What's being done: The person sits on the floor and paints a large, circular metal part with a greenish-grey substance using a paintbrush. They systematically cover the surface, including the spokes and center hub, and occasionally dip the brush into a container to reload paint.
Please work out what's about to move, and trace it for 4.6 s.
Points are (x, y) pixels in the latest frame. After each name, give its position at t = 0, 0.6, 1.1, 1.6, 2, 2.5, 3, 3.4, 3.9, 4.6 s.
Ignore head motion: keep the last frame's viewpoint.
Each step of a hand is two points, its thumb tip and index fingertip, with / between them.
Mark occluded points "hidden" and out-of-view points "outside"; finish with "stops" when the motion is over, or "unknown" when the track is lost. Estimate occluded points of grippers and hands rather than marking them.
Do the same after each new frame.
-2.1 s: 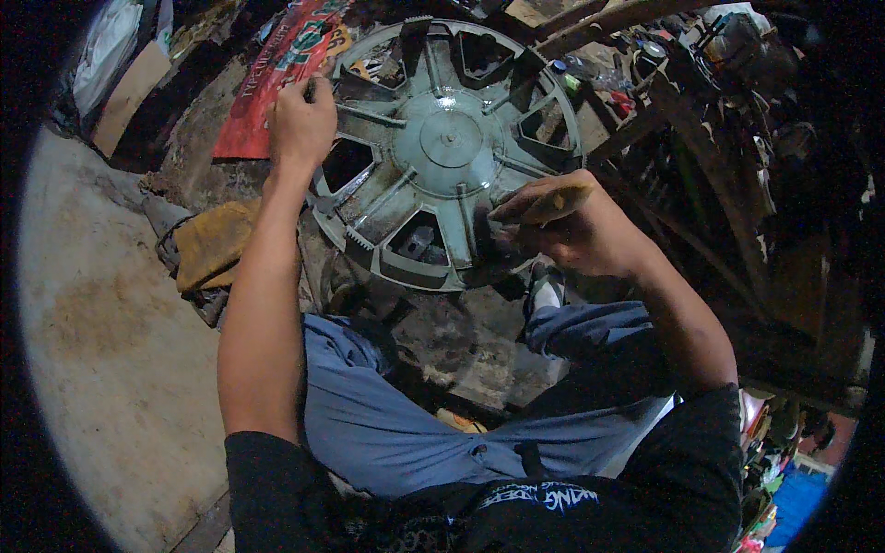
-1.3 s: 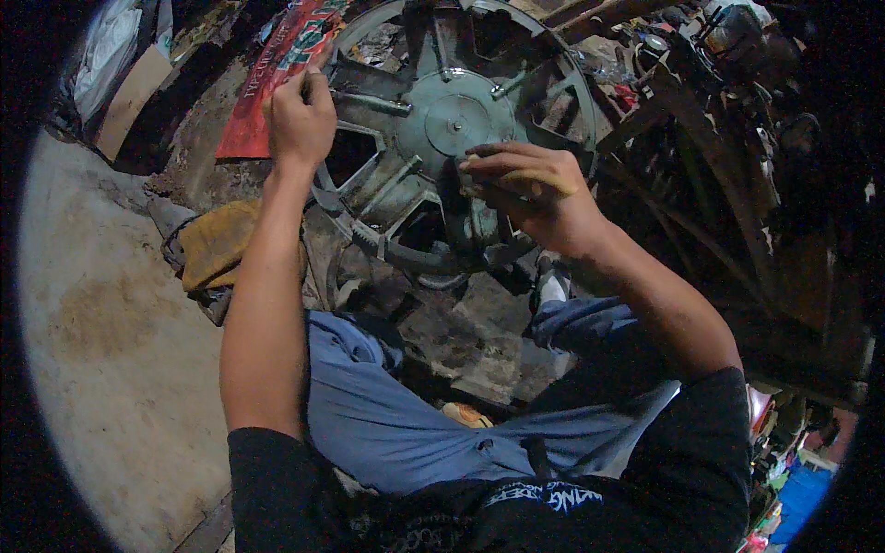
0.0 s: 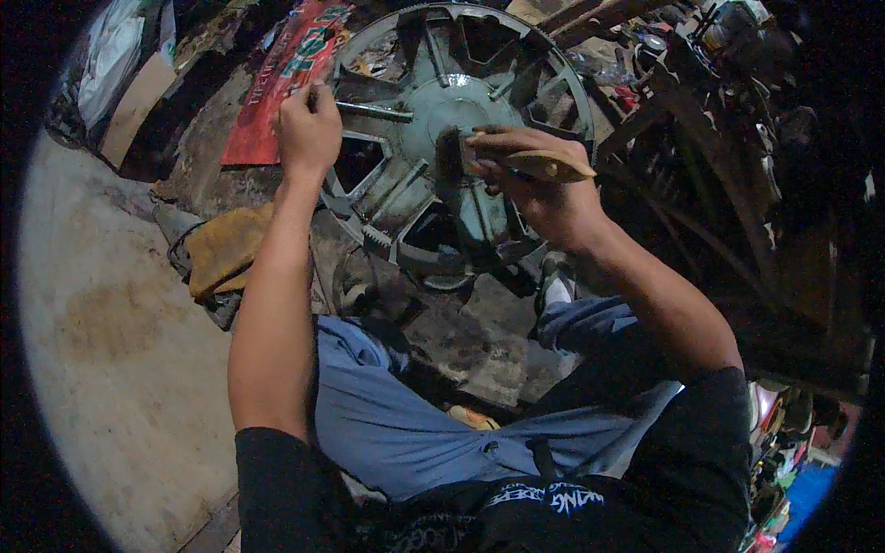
wooden-handled paintbrush: (514, 160) (500, 176) (454, 192) (435, 199) (433, 209) (440, 190) (447, 170) (447, 173) (441, 205) (453, 167)
left hand: (322, 80)/(325, 82) (327, 79)/(329, 89) (332, 77)/(335, 94) (333, 87)/(334, 87) (332, 85)/(333, 80) (327, 82)/(328, 102) (330, 97)/(331, 83) (331, 95)/(331, 88) (333, 89)/(333, 82) (334, 94)/(334, 82)
right hand: (492, 177)/(476, 151) (500, 190)/(464, 170) (465, 218)/(442, 199) (440, 209)/(428, 199) (442, 216)/(423, 202) (439, 212)/(427, 197) (449, 197)/(436, 182) (454, 202)/(432, 194) (439, 220)/(422, 210) (453, 197)/(434, 180)

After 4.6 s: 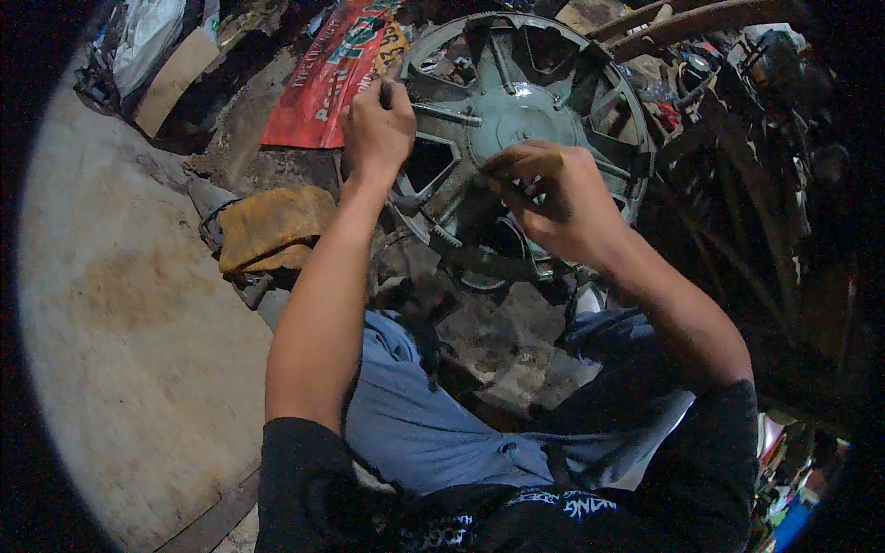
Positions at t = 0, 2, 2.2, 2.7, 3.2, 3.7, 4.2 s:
wooden-handled paintbrush: (514, 171) (498, 210) (507, 211) (519, 176) (522, 246) (521, 205) (509, 245)
left hand: (395, 84)/(394, 71) (391, 71)/(390, 54) (389, 72)/(390, 50) (390, 73)/(390, 48) (390, 73)/(389, 63) (393, 82)/(390, 66) (393, 80)/(389, 82)
right hand: (512, 201)/(495, 182) (502, 225)/(490, 212) (509, 221)/(485, 204) (528, 218)/(502, 183) (524, 263)/(493, 209) (515, 225)/(493, 193) (515, 258)/(479, 202)

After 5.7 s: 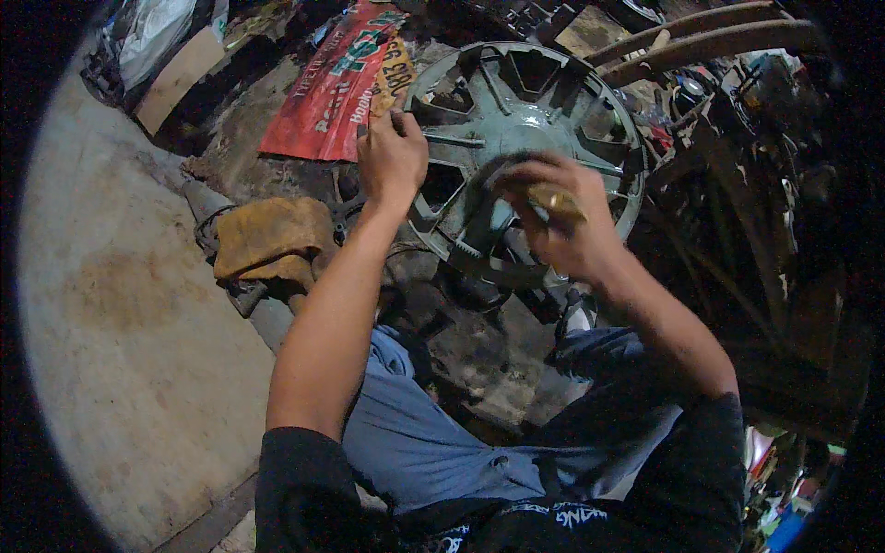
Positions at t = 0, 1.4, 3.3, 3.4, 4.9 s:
wooden-handled paintbrush: (532, 189) (515, 207) (526, 207) (530, 191) (543, 188)
right hand: (519, 233)/(498, 189) (501, 215)/(488, 203) (510, 225)/(494, 200) (514, 210)/(501, 188) (536, 241)/(512, 190)

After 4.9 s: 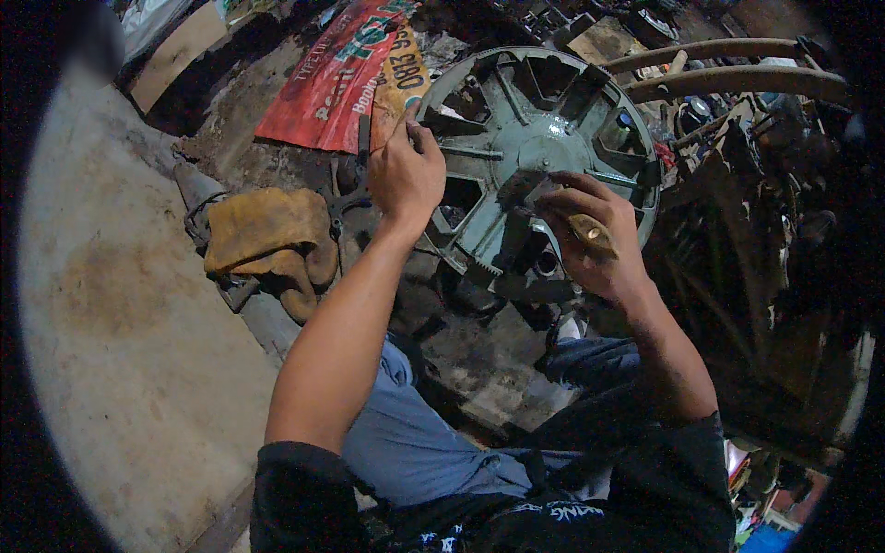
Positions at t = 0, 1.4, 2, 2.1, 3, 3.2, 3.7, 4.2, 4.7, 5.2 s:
grey-green spoked wheel cover: (541, 166) (535, 169) (533, 165) (537, 166) (530, 163) (533, 161) (521, 156) (544, 142) (587, 125) (599, 145)
wooden-handled paintbrush: (561, 214) (525, 173) (535, 156) (522, 184) (611, 166) (684, 173) (617, 197) (615, 217) (617, 228) (609, 238)
left hand: (417, 125)/(414, 107) (416, 124)/(413, 105) (413, 122)/(406, 114) (417, 121)/(411, 111) (408, 115)/(394, 104) (406, 118)/(390, 110) (412, 135)/(402, 127) (449, 130)/(409, 121) (466, 130)/(428, 100) (492, 145)/(463, 102)
right hand: (549, 265)/(531, 213) (517, 195)/(532, 181) (528, 174)/(533, 164) (519, 202)/(522, 192) (588, 167)/(595, 155) (656, 162)/(650, 146) (600, 211)/(596, 183) (596, 227)/(592, 204) (596, 233)/(590, 204) (598, 254)/(585, 221)

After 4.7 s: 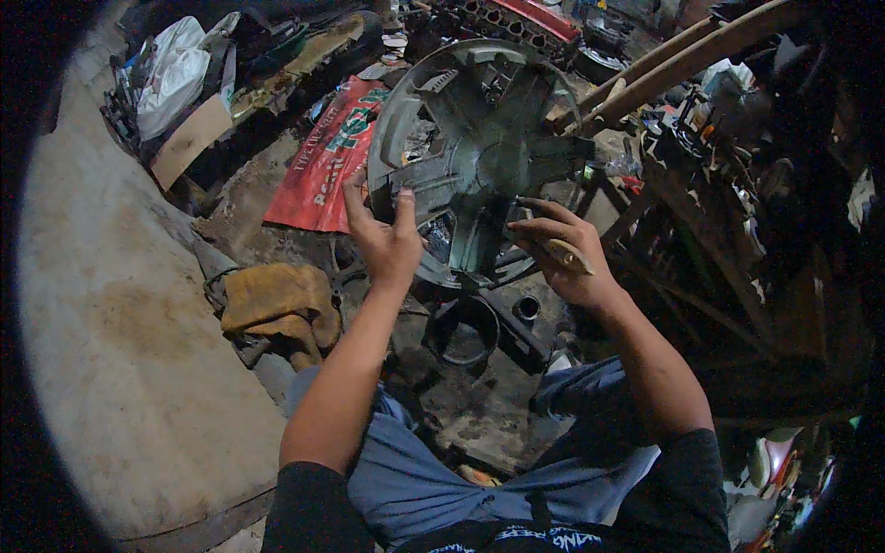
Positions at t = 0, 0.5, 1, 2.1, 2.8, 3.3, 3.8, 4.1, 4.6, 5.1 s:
grey-green spoked wheel cover: (494, 165) (501, 177) (501, 187) (503, 182) (499, 183) (499, 184) (503, 188) (498, 186) stops
wooden-handled paintbrush: (546, 243) (543, 254) (516, 276) (564, 233) (521, 286) (527, 266) (532, 242) (536, 235) (598, 213) (513, 258)
left hand: (403, 190)/(373, 172) (419, 196)/(395, 170) (423, 196)/(397, 174) (428, 194)/(398, 177) (416, 196)/(391, 182) (423, 194)/(391, 177) (426, 201)/(401, 187) (414, 196)/(388, 183) (407, 190)/(377, 179) (402, 188)/(384, 182)
right hand: (531, 253)/(515, 228) (536, 270)/(518, 245) (530, 288)/(506, 257) (552, 246)/(538, 224) (528, 298)/(505, 282) (525, 285)/(500, 253) (533, 264)/(516, 235) (528, 249)/(517, 234) (570, 211)/(565, 201) (498, 264)/(490, 250)

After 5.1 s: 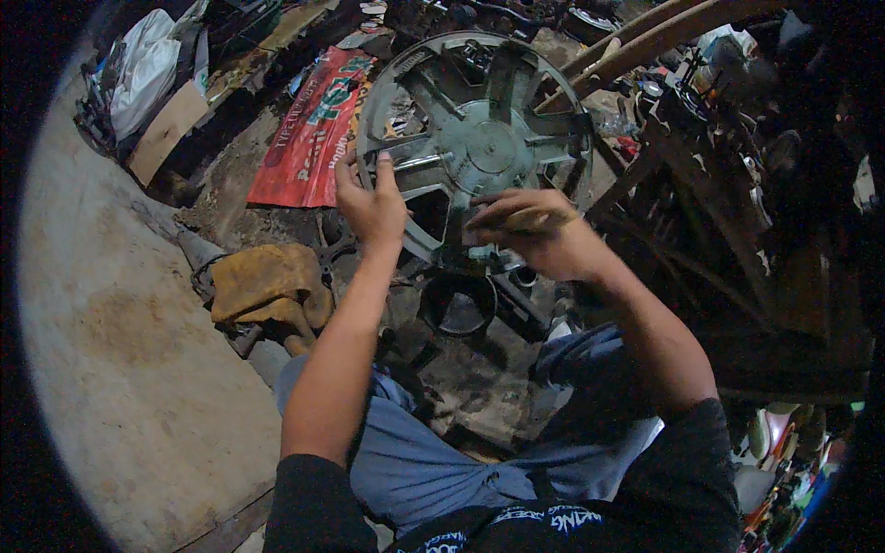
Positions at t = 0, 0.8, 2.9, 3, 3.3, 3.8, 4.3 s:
grey-green spoked wheel cover: (485, 149) (470, 159) (475, 173) stops
wooden-handled paintbrush: (509, 225) (494, 175) (492, 159) (490, 162) (494, 165) (482, 156) (475, 160)
left hand: (382, 155)/(363, 151) (364, 171)/(357, 172) (366, 170)/(361, 169) (367, 170)/(362, 168) (366, 174)/(361, 176) stops
right hand: (493, 232)/(483, 217) (471, 190)/(472, 181) (475, 179)/(464, 164) (474, 187)/(459, 172) (485, 188)/(471, 180) (457, 186)/(447, 169) (462, 180)/(455, 173)

